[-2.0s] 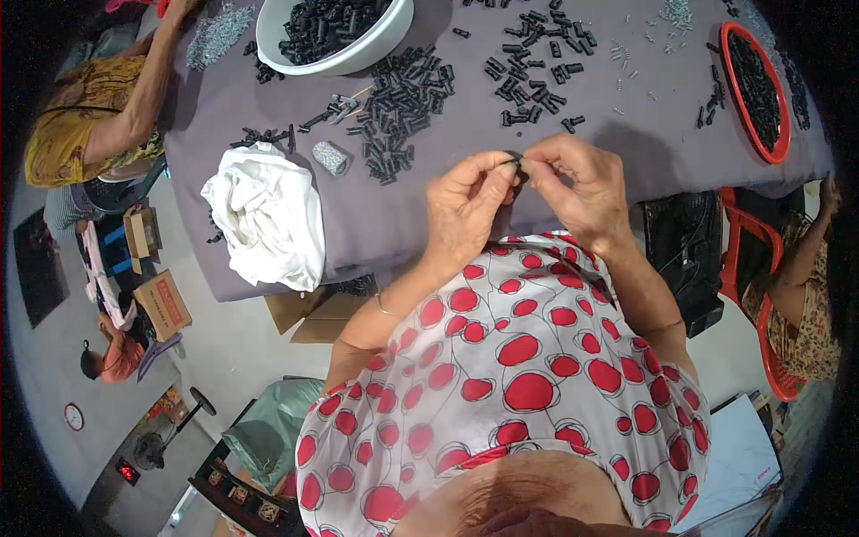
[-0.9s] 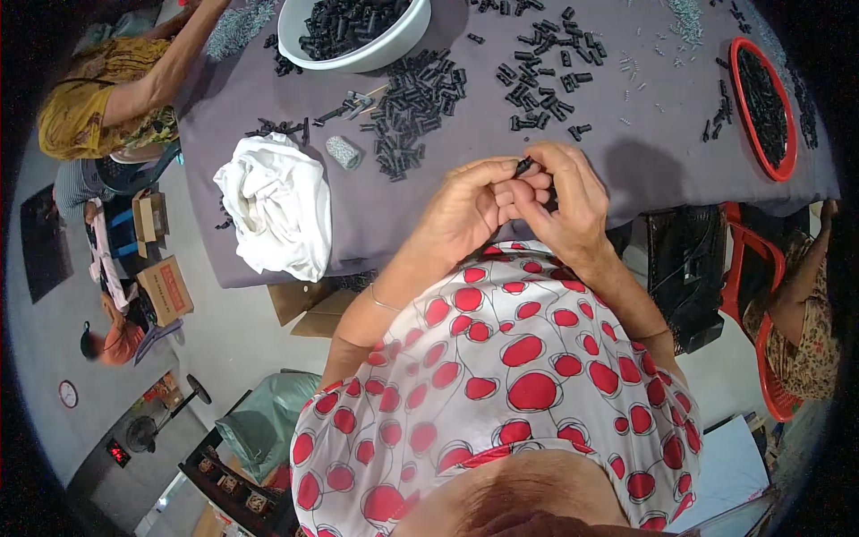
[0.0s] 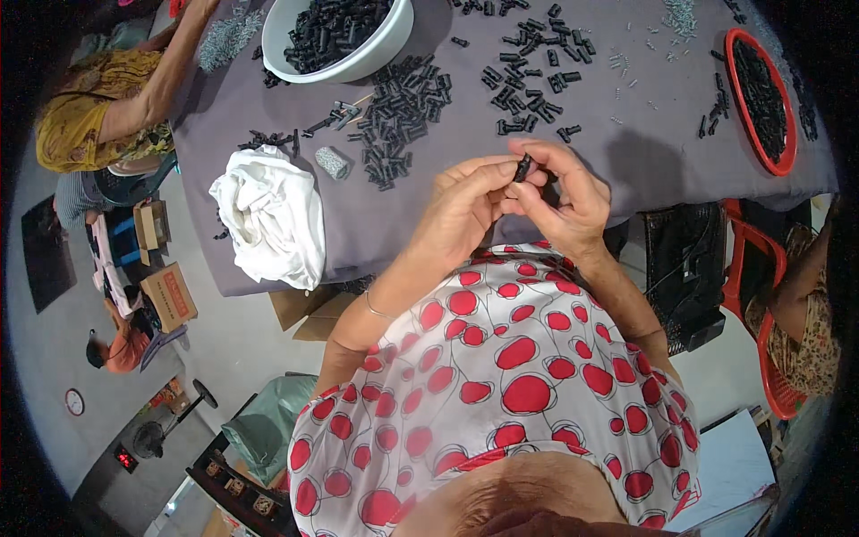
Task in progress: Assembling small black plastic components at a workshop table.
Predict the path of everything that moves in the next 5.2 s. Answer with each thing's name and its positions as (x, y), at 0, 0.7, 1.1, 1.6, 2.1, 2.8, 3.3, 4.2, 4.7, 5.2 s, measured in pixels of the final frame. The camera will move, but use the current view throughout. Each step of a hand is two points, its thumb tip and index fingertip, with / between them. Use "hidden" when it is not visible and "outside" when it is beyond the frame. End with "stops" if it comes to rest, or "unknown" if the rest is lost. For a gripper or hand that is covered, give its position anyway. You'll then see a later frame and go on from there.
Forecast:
tiny metal spring: hidden hidden hidden hidden hidden (612, 116) (598, 125) stops
left hand: (500, 163)/(527, 166) (505, 168)/(511, 166) (497, 163)/(510, 168) (482, 157)/(501, 165) (500, 176)/(506, 180) (333, 21)/(319, 18) (533, 95)/(521, 83) (534, 100)/(531, 84) (503, 84)/(500, 73) (499, 139)/(502, 118)
right hand: (518, 180)/(526, 146) (510, 191)/(519, 148) (508, 188)/(520, 161) (510, 177)/(523, 163) (541, 183)/(541, 155) (619, 125)/(622, 119) (607, 134)/(612, 129) stops

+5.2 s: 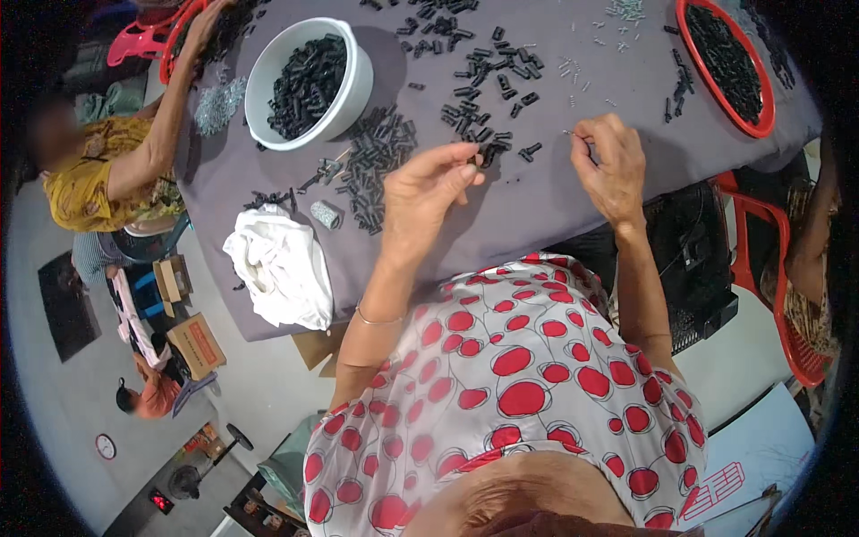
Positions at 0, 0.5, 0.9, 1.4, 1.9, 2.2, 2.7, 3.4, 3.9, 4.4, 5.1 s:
small black plastic piece: (476, 160) (483, 188) (495, 204) (495, 211) (505, 240) (498, 221) (496, 208) (496, 197) (494, 204) (492, 206) (487, 199)
small black plastic piece: (534, 148) (534, 148) (534, 148) (534, 148) (534, 148) (534, 148) (520, 167) (498, 196) (498, 204) (498, 207) (490, 200)
tiny metal spring: (566, 132) (525, 178) (503, 203) hidden hidden hidden hidden hidden hidden hidden hidden
left hand: (470, 170)/(470, 149) (480, 200)/(470, 171) (487, 216)/(477, 186) (483, 218)/(478, 190) (492, 240)/(502, 228) (487, 225)/(497, 221) (481, 210)/(493, 203) (479, 205)/(488, 196) stops
right hand: (577, 139)/(580, 133) (545, 179)/(545, 173) (515, 204)/(512, 197) (514, 215)/(505, 201) (515, 249)/(503, 229) (562, 174)/(555, 157) (549, 154)/(534, 141) (516, 194)/(510, 181) (513, 203)/(515, 187) (512, 206)/(515, 194) (507, 199)/(510, 193)

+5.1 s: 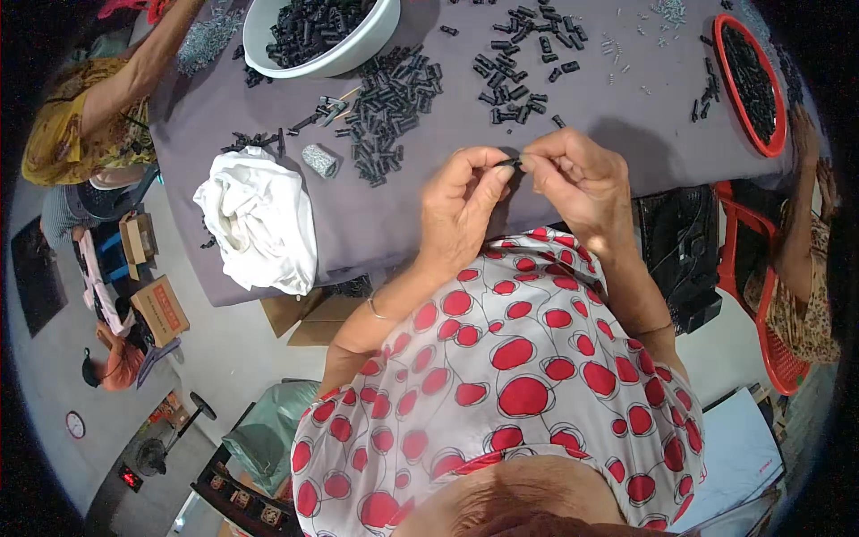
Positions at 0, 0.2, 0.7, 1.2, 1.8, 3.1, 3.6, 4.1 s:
left hand: (502, 173)/(502, 162) (499, 170)/(500, 161) (505, 166)/(506, 163) (504, 165)/(501, 162) (486, 154)/(500, 149) (500, 157)/(508, 157) (500, 157)/(504, 160) (506, 160)/(509, 163)
right hand: (530, 165)/(535, 159) (529, 158)/(533, 155) (530, 153)/(533, 151) (523, 157)/(525, 153) (507, 169)/(513, 133) (508, 178)/(516, 139) (500, 184)/(505, 142) (506, 184)/(511, 148)

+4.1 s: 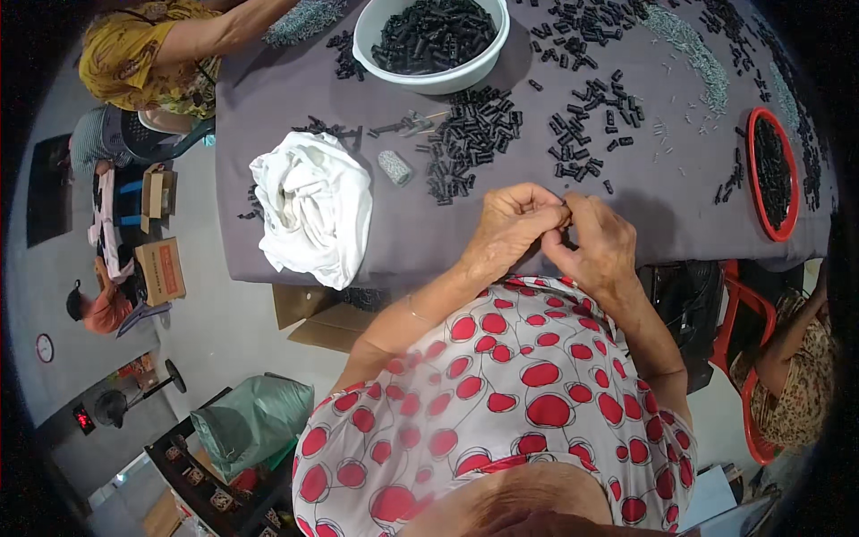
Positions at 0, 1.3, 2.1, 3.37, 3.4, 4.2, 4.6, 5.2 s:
left hand: (559, 210)/(559, 212) (551, 207)/(554, 218) (537, 199)/(537, 195) (534, 169)/(535, 159) (534, 164)/(536, 154) (553, 158)/(548, 147) (543, 138)/(540, 128) (565, 165)/(559, 151)
right hand: (552, 230)/(565, 200) (556, 221)/(572, 224) (583, 186)/(576, 154) (652, 167)/(655, 159) (647, 171)/(650, 162) (624, 185)/(632, 178) stops

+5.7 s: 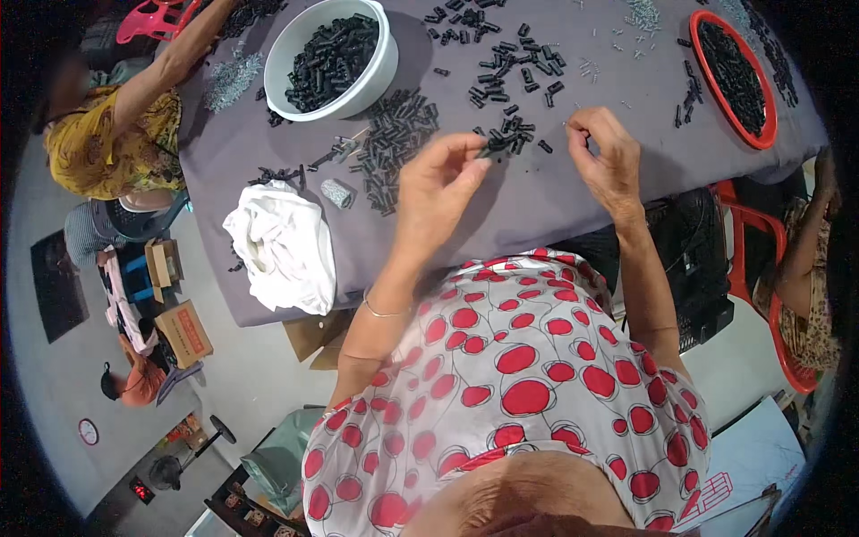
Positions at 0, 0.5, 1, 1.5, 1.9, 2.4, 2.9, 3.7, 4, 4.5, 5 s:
small black plastic piece: (485, 150) (477, 149) (506, 174) (503, 182) (512, 202) (481, 185) (479, 181) (487, 166) (499, 173) stops
tiny metal spring: (565, 124) (566, 125) (513, 173) hidden hidden hidden hidden hidden hidden hidden hidden
left hand: (485, 165)/(481, 151) (467, 157)/(471, 145) (487, 180)/(489, 168) (485, 188)/(489, 175) (496, 202)/(505, 191) (464, 187)/(478, 181) (462, 186)/(474, 179) (472, 174)/(484, 167) (481, 179)/(494, 174) (493, 184)/(498, 175) (491, 178)/(495, 172)
right hand: (573, 130)/(573, 123) (572, 133)/(573, 125) (530, 177)/(523, 166) (521, 189)/(508, 167) (522, 209)/(515, 194) (503, 136)/(503, 128) (487, 131)/(483, 125) (513, 161)/(508, 144) (517, 170)/(517, 153) (515, 171)/(522, 161) (513, 171)/(518, 163)

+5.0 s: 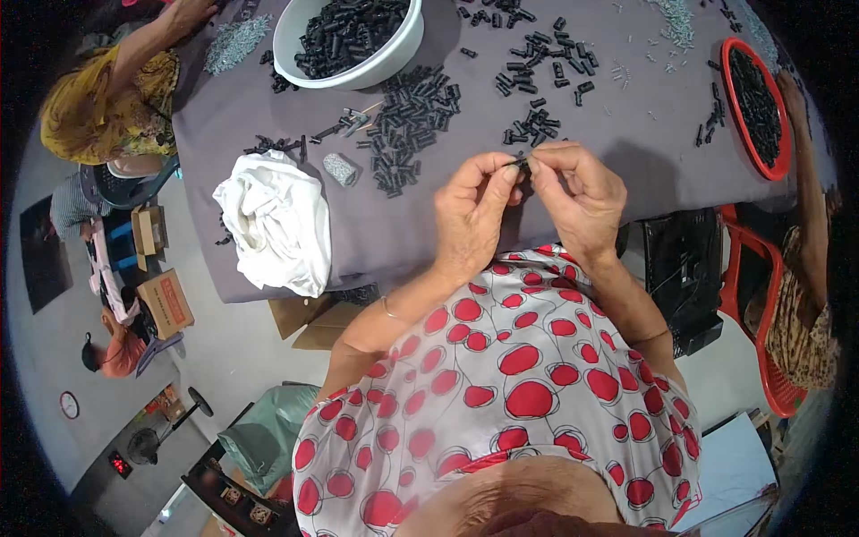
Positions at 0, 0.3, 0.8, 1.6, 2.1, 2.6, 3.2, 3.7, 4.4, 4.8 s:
small black plastic piece: (519, 162) (518, 159) (523, 158) (522, 151) (528, 155) (538, 173) (525, 160) (518, 166) (522, 180) (523, 187)
left hand: (509, 170)/(513, 164) (512, 167)/(514, 166) (511, 164)/(516, 161) (511, 154)/(519, 157) (510, 156)/(525, 155) (520, 182)/(531, 170) (519, 171)/(527, 170) (510, 166)/(515, 169) (499, 169)/(517, 175) (516, 188)/(520, 189)
right hand: (532, 166)/(539, 158) (533, 165)/(540, 156) (535, 156)/(537, 153) (529, 160)/(535, 150) (531, 171)/(540, 141) (539, 185)/(553, 158) (524, 186)/(542, 155) (513, 191)/(526, 161) (523, 186)/(531, 174) (520, 195)/(531, 185)

